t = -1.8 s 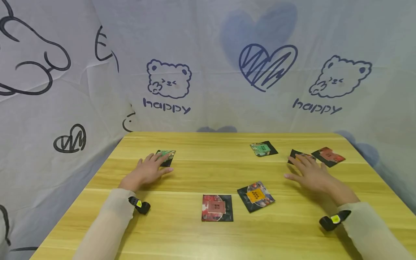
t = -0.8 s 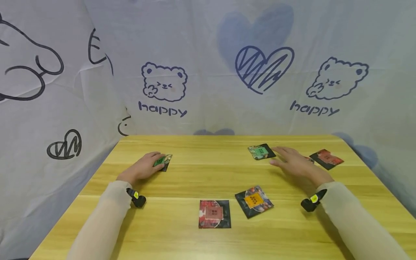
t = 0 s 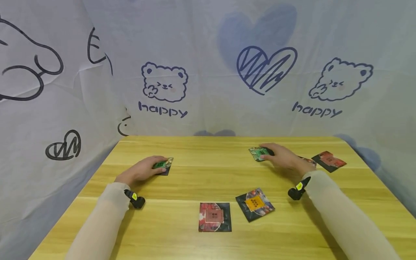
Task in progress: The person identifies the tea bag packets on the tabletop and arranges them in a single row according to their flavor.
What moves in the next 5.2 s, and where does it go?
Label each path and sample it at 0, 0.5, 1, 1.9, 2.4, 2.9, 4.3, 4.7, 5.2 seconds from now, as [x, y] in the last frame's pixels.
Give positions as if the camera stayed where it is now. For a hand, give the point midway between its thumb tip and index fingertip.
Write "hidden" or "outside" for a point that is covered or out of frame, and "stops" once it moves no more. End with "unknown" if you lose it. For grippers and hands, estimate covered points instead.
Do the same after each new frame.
green-label tea bag packet: [162, 166] [165, 171] [166, 173] [166, 174] [166, 173] hidden [168, 172] stops
green-label tea bag packet: [261, 153] [261, 154] [261, 154] [263, 157] [263, 161] [259, 164] [252, 166] [246, 168] [237, 170]
right hand: [256, 149] [253, 149] [254, 149] [255, 155] [255, 158] [253, 163] [241, 166] [235, 167] [226, 169]

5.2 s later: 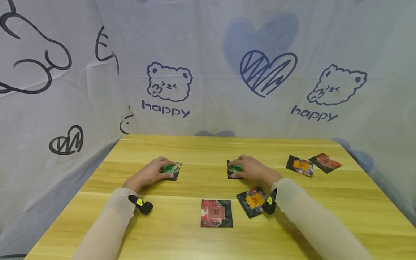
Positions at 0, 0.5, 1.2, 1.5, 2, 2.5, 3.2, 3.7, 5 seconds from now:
green-label tea bag packet: [238, 169] [228, 169] [214, 172] [209, 172] [201, 172] [194, 171] stops
right hand: [227, 168] [218, 168] [205, 171] [200, 171] [192, 171] [186, 171] [183, 170] [184, 168] [208, 174]

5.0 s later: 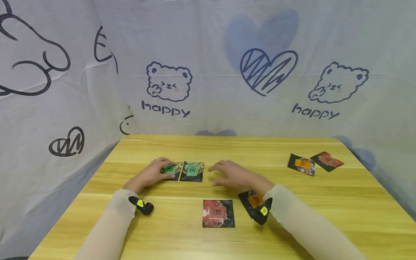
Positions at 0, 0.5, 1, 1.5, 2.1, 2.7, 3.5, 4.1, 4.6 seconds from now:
orange-label tea bag packet: [257, 202] [257, 202] [257, 202] [257, 202] [256, 202] [256, 198] [255, 193] [253, 191] [249, 189]
right hand: [208, 174] [218, 179] [233, 184] [239, 189] [245, 195] [247, 194] [245, 192] [244, 189] [240, 186]

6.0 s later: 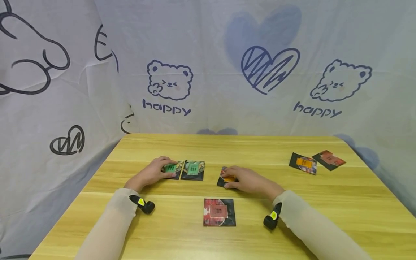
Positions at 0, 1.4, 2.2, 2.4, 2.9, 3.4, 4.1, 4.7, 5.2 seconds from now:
orange-label tea bag packet: [229, 178] [217, 171] stops
right hand: [220, 179] [207, 172] [206, 171] [208, 169] [221, 166] [239, 161] [268, 158] [287, 159] [292, 160]

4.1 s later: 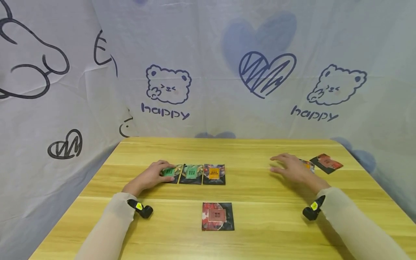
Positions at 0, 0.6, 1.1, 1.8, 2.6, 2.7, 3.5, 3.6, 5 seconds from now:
orange-label tea bag packet: [301, 167] [300, 166] [301, 166] [298, 166] [285, 170] [283, 170] [268, 174] [267, 174] [247, 175]
right hand: [266, 161] [285, 162] [290, 163] [287, 163] [274, 167] [273, 167] [257, 172] [256, 172] [236, 176]

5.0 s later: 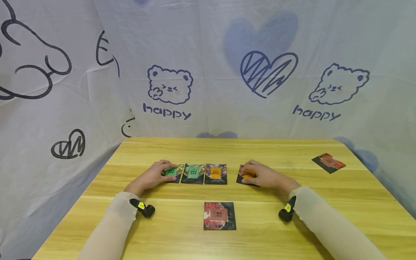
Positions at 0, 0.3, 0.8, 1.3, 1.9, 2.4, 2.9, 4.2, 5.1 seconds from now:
orange-label tea bag packet: [249, 175] [246, 175] [241, 175] stops
right hand: [238, 176] [235, 177] [230, 177] [228, 176] [228, 174] [227, 175] [224, 184] [214, 216] [218, 220]

